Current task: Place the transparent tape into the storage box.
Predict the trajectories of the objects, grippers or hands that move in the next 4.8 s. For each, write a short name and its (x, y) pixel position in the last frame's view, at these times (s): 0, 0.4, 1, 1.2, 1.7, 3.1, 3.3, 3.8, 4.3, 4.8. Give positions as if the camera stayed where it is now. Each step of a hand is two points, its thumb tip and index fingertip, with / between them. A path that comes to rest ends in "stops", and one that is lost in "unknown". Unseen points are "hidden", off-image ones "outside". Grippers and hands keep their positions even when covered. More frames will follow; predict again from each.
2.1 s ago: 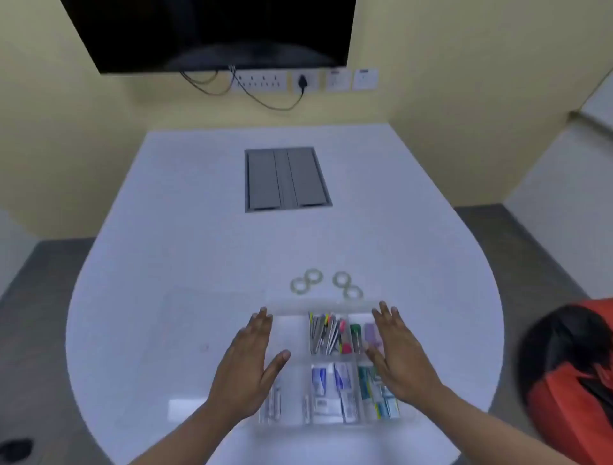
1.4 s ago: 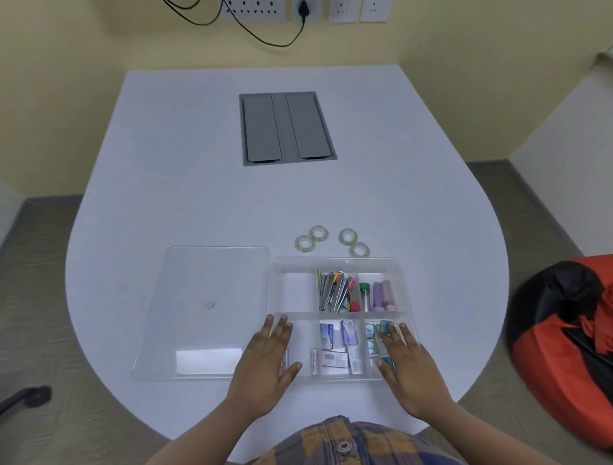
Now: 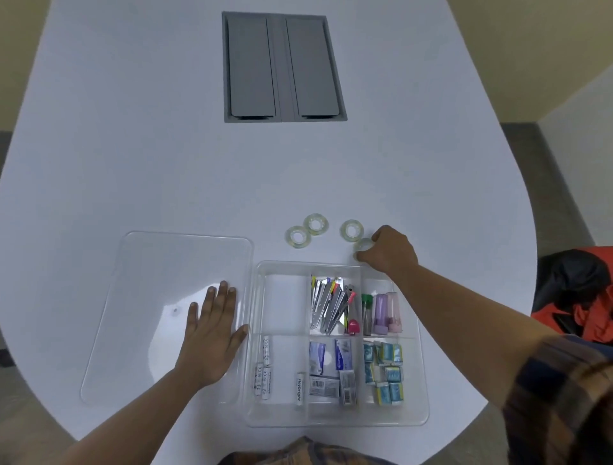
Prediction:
transparent tape roll: (364, 248) (364, 235) (290, 317) (290, 318) (290, 318) (289, 316) (289, 316) hidden hidden hidden
transparent tape roll: (351, 230) (351, 230) (351, 230) (351, 230) (351, 230) (307, 256) (289, 301) (288, 313) stops
left hand: (242, 323)/(228, 289) (243, 323)/(229, 288) (242, 323)/(229, 288) (243, 323)/(229, 288) (243, 323)/(229, 288) (243, 320)/(230, 286) (243, 320)/(230, 286) (243, 320)/(230, 286) (244, 320)/(231, 286) (268, 251)/(262, 239)
right hand: (355, 256)/(374, 243) (353, 244)/(371, 227) (302, 320)/(298, 318) (311, 317)/(305, 318) (303, 313)/(292, 314) (302, 276)/(307, 240) (290, 317)/(281, 280) (303, 316)/(284, 301) (322, 284)/(322, 260) (325, 288)/(331, 264)

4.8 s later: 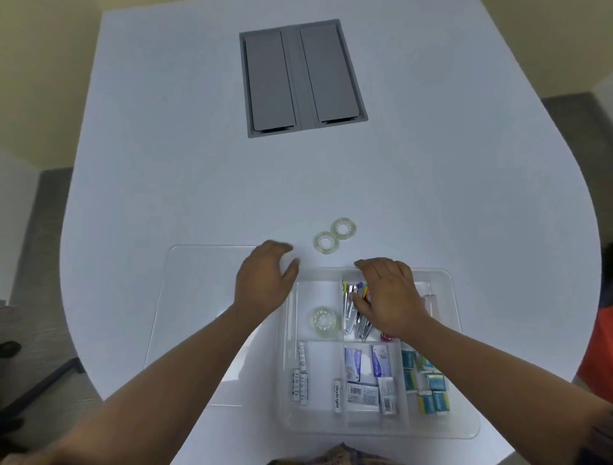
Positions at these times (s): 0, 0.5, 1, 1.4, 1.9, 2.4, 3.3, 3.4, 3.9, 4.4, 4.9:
transparent tape roll: (326, 243) (332, 237) (330, 229) (319, 295) (314, 311) (312, 304) stops
transparent tape roll: (343, 228) (343, 228) (343, 228) (343, 228) (343, 228) (343, 228) (338, 221) (330, 233) (325, 308) (317, 303) (317, 303)
left hand: (295, 259)/(289, 248) (333, 243)/(319, 234) (336, 241)/(322, 230) (328, 310)/(312, 279) (321, 319)/(304, 303) (345, 246)/(332, 228) (347, 230)/(342, 208) (341, 242)/(334, 216) (332, 320)/(328, 295) (323, 311)/(315, 289) (266, 343)/(238, 310)
right hand: (356, 293)/(361, 268) (354, 290)/(359, 267) (354, 289)/(360, 266) (355, 289)/(360, 266) (358, 301)/(365, 263) (358, 299)/(365, 262) (359, 298)/(364, 262) (360, 298)/(365, 262) (356, 297)/(365, 261) (352, 337)/(352, 304) (352, 338)/(344, 322)

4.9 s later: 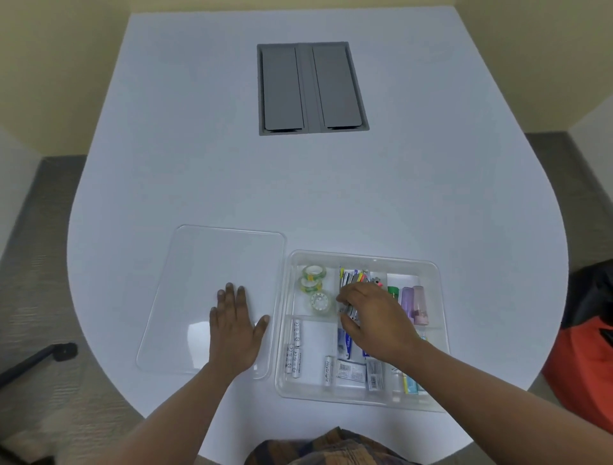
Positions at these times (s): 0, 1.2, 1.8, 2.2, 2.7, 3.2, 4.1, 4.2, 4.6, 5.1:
left hand: (266, 313)/(239, 288) (281, 315)/(259, 280) stops
right hand: (346, 313)/(339, 299) (315, 289)/(313, 279) (310, 282)/(311, 278) (321, 291)/(321, 281) (324, 290)/(324, 285) (323, 290)/(324, 285) (320, 289)/(314, 271) (319, 292)/(309, 268) (322, 298)/(313, 285) (319, 292)/(318, 279)

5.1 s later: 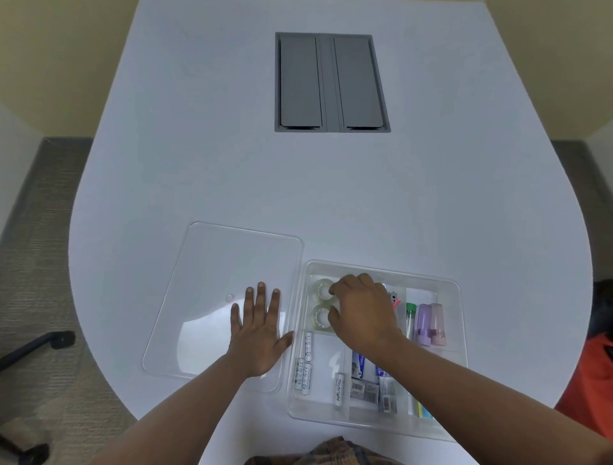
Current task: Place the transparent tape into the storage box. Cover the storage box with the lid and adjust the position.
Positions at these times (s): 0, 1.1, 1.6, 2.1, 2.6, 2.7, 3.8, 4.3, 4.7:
clear plastic lid: (226, 303) (194, 278) (208, 247) (238, 256) (396, 299) (400, 313) (381, 341) (378, 345) (380, 348)
left hand: (291, 330)/(270, 288) (193, 299)/(210, 258) (149, 269)/(167, 237) (111, 275)/(90, 225) (266, 327)/(266, 311) (282, 334)/(282, 320) (299, 343)/(294, 344) (293, 348)/(288, 359) (329, 349)/(313, 282)
right hand: (335, 307)/(333, 292) (340, 338)/(344, 295) (352, 276)/(361, 227) (398, 286)/(380, 286) (505, 352)/(497, 328) (503, 360)/(501, 331) (470, 357)/(462, 333) (466, 374)/(451, 354) (440, 357)/(459, 301)

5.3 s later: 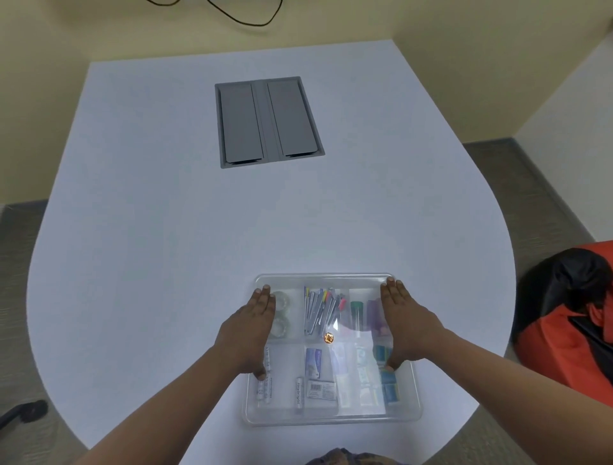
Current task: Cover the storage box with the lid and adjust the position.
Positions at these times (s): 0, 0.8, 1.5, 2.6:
clear plastic lid: (330, 345) (324, 331) stops
clear compartment storage box with stationery: (330, 348) (323, 333) stops
left hand: (272, 370)/(274, 288) (262, 395)/(266, 310) (263, 388)/(266, 295) (260, 345)/(262, 267)
right hand: (379, 363)/(386, 277) (389, 396)/(378, 308) (380, 365)/(371, 295) (372, 345)/(377, 268)

